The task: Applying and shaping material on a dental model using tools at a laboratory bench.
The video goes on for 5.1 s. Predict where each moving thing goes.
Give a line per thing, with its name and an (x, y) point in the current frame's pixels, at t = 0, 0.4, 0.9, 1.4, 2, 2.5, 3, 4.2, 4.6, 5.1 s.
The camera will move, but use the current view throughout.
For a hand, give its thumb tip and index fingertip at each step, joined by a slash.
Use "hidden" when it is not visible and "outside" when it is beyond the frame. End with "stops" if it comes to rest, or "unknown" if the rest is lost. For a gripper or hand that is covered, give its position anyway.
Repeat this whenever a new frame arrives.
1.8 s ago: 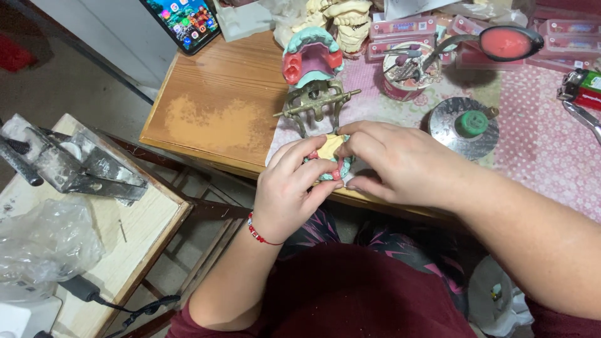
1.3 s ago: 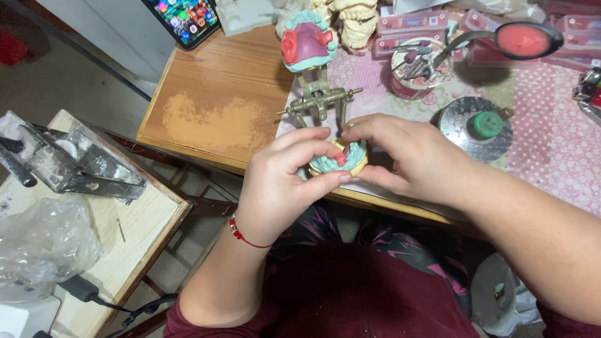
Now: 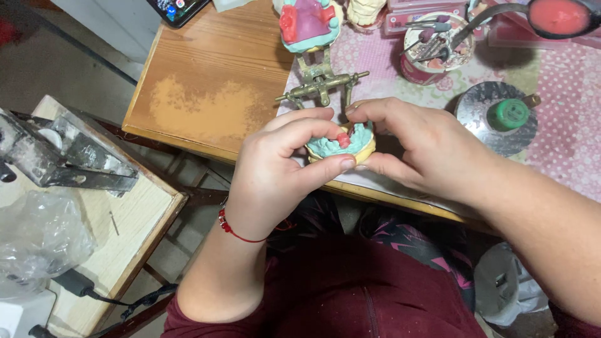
brass articulator with dental models: (322, 87) (326, 87) (327, 87) (327, 87) (328, 94) (330, 100) stops
pink U-shaped wax denture base: (344, 140) (342, 141) (344, 141) (344, 143) (353, 171) (358, 175) (355, 178) stops
left hand: (349, 162)/(343, 137) (350, 162)/(344, 136) (351, 162)/(343, 137) (352, 167)/(344, 140) (362, 183)/(352, 169) (360, 185)/(354, 171) (357, 203)/(334, 154) (351, 195)/(325, 163) (352, 196)/(326, 162) (353, 199)/(319, 144)
right hand: (360, 166)/(357, 117) (359, 165)/(358, 118) (361, 166)/(360, 117) (361, 169)/(361, 118) (359, 182)/(354, 131) (390, 154)/(353, 136) (364, 157)/(355, 141) (363, 156)/(357, 141) (364, 156)/(356, 141) (390, 164)/(354, 156)

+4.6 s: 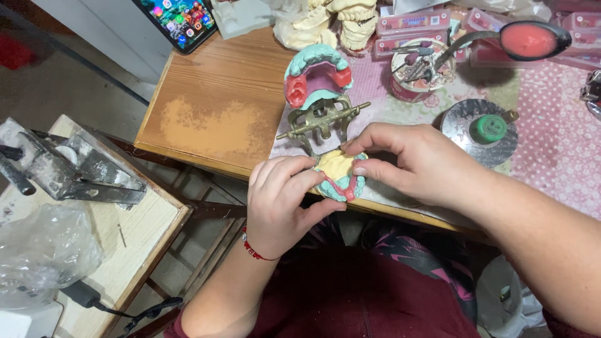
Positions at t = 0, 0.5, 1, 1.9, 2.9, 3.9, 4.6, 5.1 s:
brass articulator with dental models: (323, 120) (322, 120) (320, 119) (307, 95) (303, 103) stops
pink U-shaped wax denture base: (345, 192) (344, 189) (347, 189) (376, 220) (494, 206) stops
green burner cap: (489, 129) (489, 129) (489, 129) (489, 129) (562, 120) (594, 219) stops
red lighter: hidden hidden outside outside outside outside (596, 90) outside
left hand: (345, 206)/(320, 175) (346, 209)/(313, 159) (346, 195)/(315, 155) (335, 179)/(311, 128) (479, 224)/(487, 198) (464, 256)/(492, 177) (475, 253)/(482, 185) (475, 254)/(480, 193)
right hand: (355, 169)/(349, 155) (380, 176)/(346, 169) (372, 178)/(359, 174) (421, 206)/(402, 216) (537, 141)/(562, 112) outside outside outside

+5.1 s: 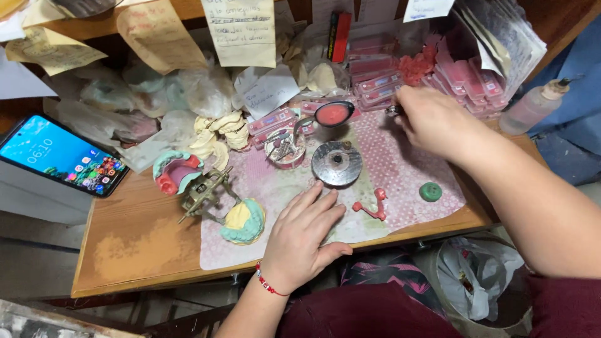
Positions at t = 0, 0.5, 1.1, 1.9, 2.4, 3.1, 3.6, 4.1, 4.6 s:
red lighter: (394, 111) (349, 160) (391, 150) (417, 171) (417, 171) (417, 171) (417, 171) hidden hidden
clear plastic squeeze bottle: (532, 108) (532, 108) (532, 108) (542, 112) (517, 158) (525, 150) (498, 150) (377, 169) (380, 168)
left hand: (352, 251)/(342, 208) (352, 250)/(342, 210) (351, 252)/(341, 213) (346, 247)/(342, 214) (346, 249)/(342, 215) (346, 251)/(342, 217) (345, 253)/(341, 221) (340, 251)/(333, 219) (337, 255)/(332, 222)
right hand: (401, 122)/(403, 112) (351, 163)/(352, 150) (388, 150)/(396, 145) (528, 118)/(539, 108) (505, 161)/(492, 142) (510, 151)/(504, 143) (491, 158)/(462, 149) (371, 189)/(377, 156) (372, 185)/(382, 151)

